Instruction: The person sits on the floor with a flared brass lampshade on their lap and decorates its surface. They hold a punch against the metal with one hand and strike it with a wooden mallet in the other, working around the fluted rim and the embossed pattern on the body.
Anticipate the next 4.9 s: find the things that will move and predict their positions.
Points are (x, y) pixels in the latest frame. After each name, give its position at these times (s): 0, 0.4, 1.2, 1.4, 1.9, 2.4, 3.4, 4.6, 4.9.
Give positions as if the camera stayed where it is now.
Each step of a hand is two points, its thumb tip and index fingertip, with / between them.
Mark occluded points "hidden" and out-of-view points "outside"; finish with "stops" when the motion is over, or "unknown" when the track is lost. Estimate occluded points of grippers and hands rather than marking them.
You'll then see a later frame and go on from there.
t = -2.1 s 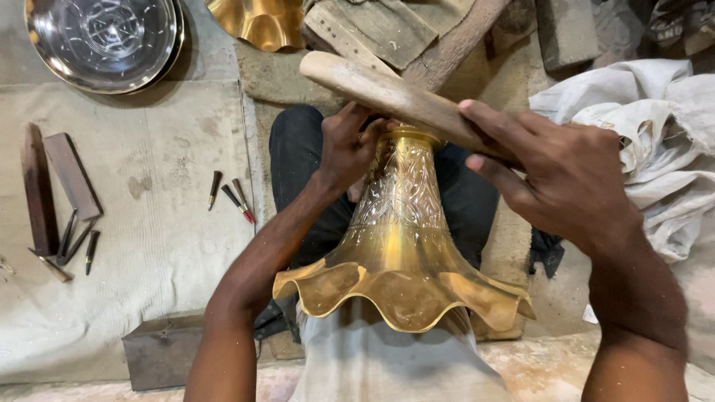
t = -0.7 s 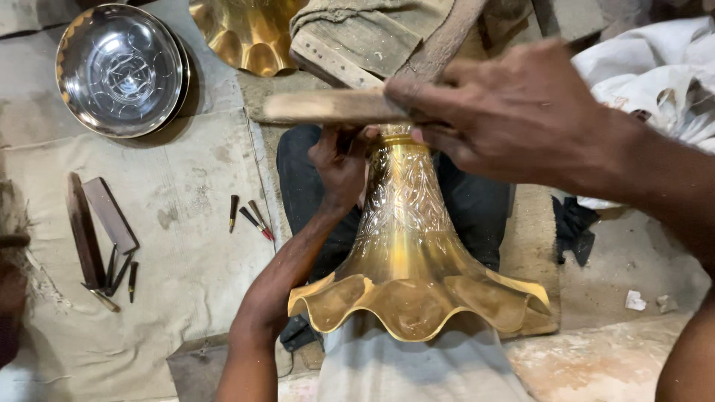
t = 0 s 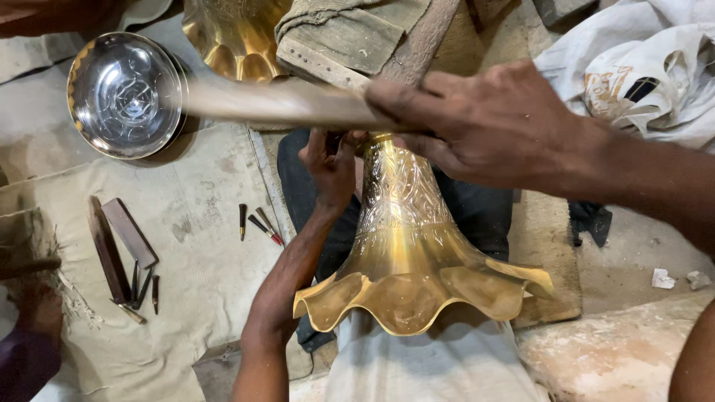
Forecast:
flared brass lampshade: (407, 243) (407, 243) (407, 243) (407, 243) (407, 243) (413, 214) (409, 218) (407, 232) (407, 232)
wooden mallet stick: (307, 106) (339, 108) (352, 118) (338, 113) (380, 132) (517, 137) (524, 134) (167, 276) (208, 317)
small metal punch: hidden hidden (343, 141) (340, 141) (343, 141) (304, 236) (288, 238) hidden hidden
left hand: (350, 127)/(347, 113) (353, 129)/(350, 115) (352, 127)/(358, 113) (351, 126)/(362, 112) (357, 124)/(361, 112) (309, 246)/(316, 237) (287, 249)/(299, 242) (640, 331)/outside (616, 310)/(690, 301)
right hand: (396, 141)/(375, 97) (409, 152)/(389, 95) (434, 166)/(420, 110) (424, 168)/(411, 109) (447, 175)/(442, 124) (499, 196)/(503, 206) (503, 199)/(519, 189) (301, 260)/(297, 216) (365, 287)/(366, 235)

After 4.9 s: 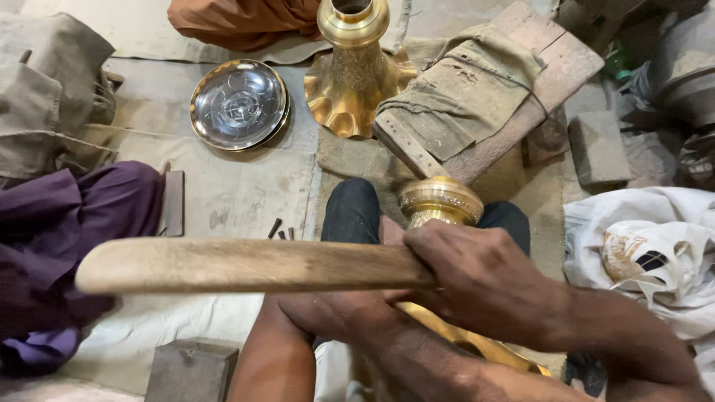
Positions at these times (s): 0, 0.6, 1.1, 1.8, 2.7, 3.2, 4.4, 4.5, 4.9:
wooden mallet stick: (268, 266) (480, 117) (623, 175) (522, 192) (532, 185) (551, 187) (533, 188) (546, 181) (513, 189)
small metal punch: hidden hidden (443, 176) (458, 192) (460, 192) (461, 191) stops
left hand: (601, 401)/outside (446, 249)/(467, 219) (442, 192)/(447, 178) (449, 200)/(470, 186) (450, 201)/(464, 191) (449, 202)/(466, 189) (449, 197)/(471, 188) (451, 197)/(467, 192) (449, 194)/(463, 189)
right hand: (395, 298)/(414, 256) (485, 178)/(505, 159) (555, 219)/(577, 217) (536, 220)/(550, 220) (527, 214)/(535, 203) (531, 215)/(538, 205) (528, 213)/(540, 210) (528, 222)/(537, 215) (531, 213)/(541, 216)

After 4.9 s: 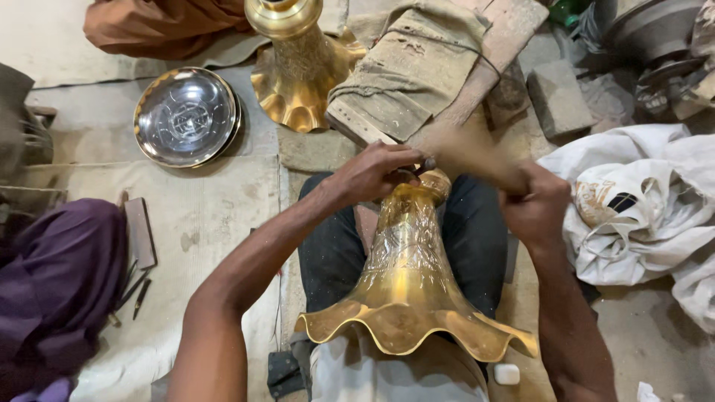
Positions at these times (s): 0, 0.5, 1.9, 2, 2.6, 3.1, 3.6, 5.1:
wooden mallet stick: (478, 159) (469, 161) (549, 153) (516, 155) (461, 174) (463, 173) (467, 170) (388, 124)
small metal punch: (426, 165) (420, 167) (430, 167) (429, 170) hidden hidden hidden (380, 167)
left hand: (415, 175)/(428, 167) (417, 177)/(429, 167) (411, 173)/(432, 167) (410, 179)/(429, 170) (415, 182)/(432, 176) (419, 183)/(432, 175) (422, 184)/(435, 175) (396, 173)/(391, 162)
right hand: (499, 179)/(509, 181) (502, 179)/(508, 175) (503, 174)/(514, 168) (502, 181)/(508, 172) (500, 182)/(502, 180) (501, 175)/(507, 170) (503, 185)/(510, 178) (449, 188)/(438, 132)

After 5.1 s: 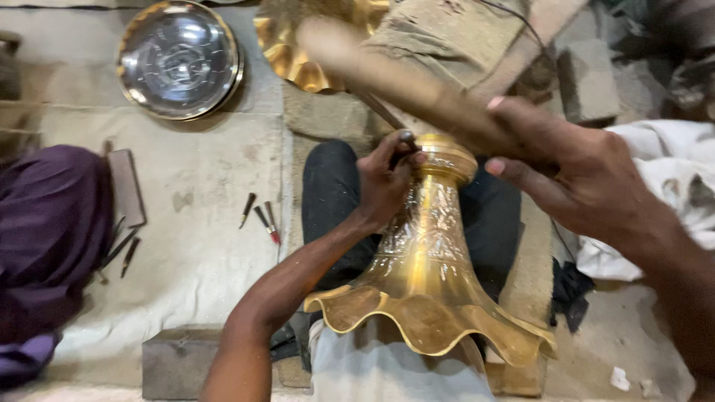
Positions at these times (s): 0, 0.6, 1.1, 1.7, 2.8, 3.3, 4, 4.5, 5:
wooden mallet stick: (430, 98) (423, 128) (439, 80) (421, 99) (432, 118) (440, 153) (438, 146) (445, 147) (461, 141)
small metal punch: (404, 143) (404, 154) (406, 140) (405, 142) (406, 144) (396, 157) hidden hidden (418, 145)
left hand: (421, 152)/(417, 138) (425, 153)/(420, 142) (419, 154)/(416, 141) (413, 153)/(413, 140) (411, 151)/(414, 139) (402, 153)/(414, 138) (399, 152)/(415, 146) (411, 157)/(421, 148) (418, 153)/(426, 144)
right hand: (491, 178)/(487, 114) (485, 168)/(479, 110) (490, 156)/(497, 112) (490, 169)/(497, 120) (480, 204)/(501, 152) (479, 208)/(496, 165) (475, 211)/(497, 166) (486, 215)/(512, 173) (497, 211)/(529, 168)

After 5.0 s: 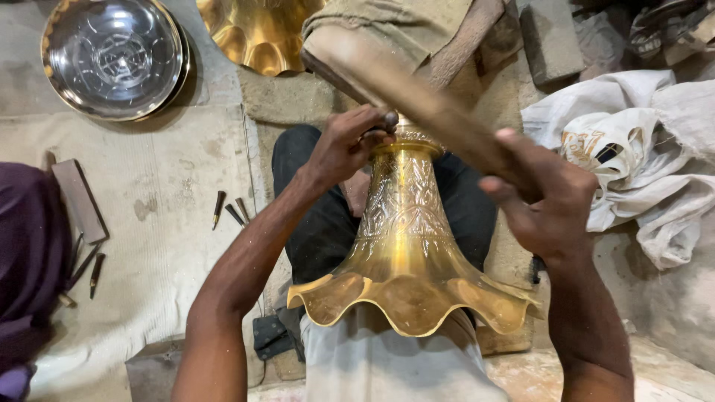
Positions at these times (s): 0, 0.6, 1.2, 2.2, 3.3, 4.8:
wooden mallet stick: (430, 109) (423, 115) (431, 119) (433, 109) (435, 103) (607, 89)
small metal punch: (388, 121) (387, 125) (388, 119) (392, 117) (393, 113) (369, 121)
left hand: (388, 129)/(395, 118) (392, 126)/(399, 115) (393, 124)/(400, 115) (395, 121)/(405, 107) (397, 119)/(406, 104) (380, 132)/(377, 115)
right hand: (475, 179)/(502, 131) (474, 180)/(501, 131) (471, 179)/(493, 131) (489, 159)/(499, 119) (496, 152)/(500, 132) (511, 142)/(542, 132)

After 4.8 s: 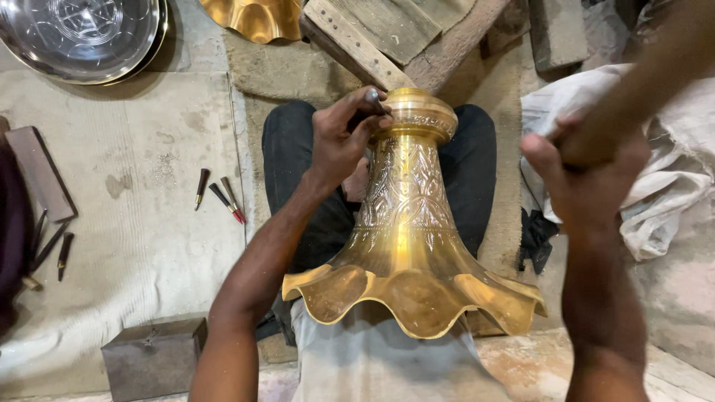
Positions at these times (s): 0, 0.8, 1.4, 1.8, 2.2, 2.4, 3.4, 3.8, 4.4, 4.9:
wooden mallet stick: (637, 84) (359, 61) (360, 66) (338, 2) (380, 73) (376, 79) (396, 103) (403, 98) (428, 106) (419, 107)
small metal punch: (374, 102) (357, 106) (358, 106) (357, 103) (359, 108) (358, 115) hidden hidden hidden hidden
left hand: (385, 115)/(384, 96) (376, 116)/(370, 107) (377, 115)/(369, 100) (375, 114)/(367, 97) (375, 117)/(369, 100) (373, 115)/(370, 98) (377, 117)/(377, 105) (370, 115)/(379, 106) (366, 114)/(377, 96) (373, 111)/(384, 104)
right hand: (527, 135)/(561, 125) (456, 66)/(461, 30) (451, 54)/(463, 27) (444, 55)/(456, 34) (462, 71)/(480, 49) (479, 81)/(488, 54) (495, 99)/(507, 77) (506, 101)/(520, 80) (515, 103)/(532, 91) (505, 103)/(515, 91)

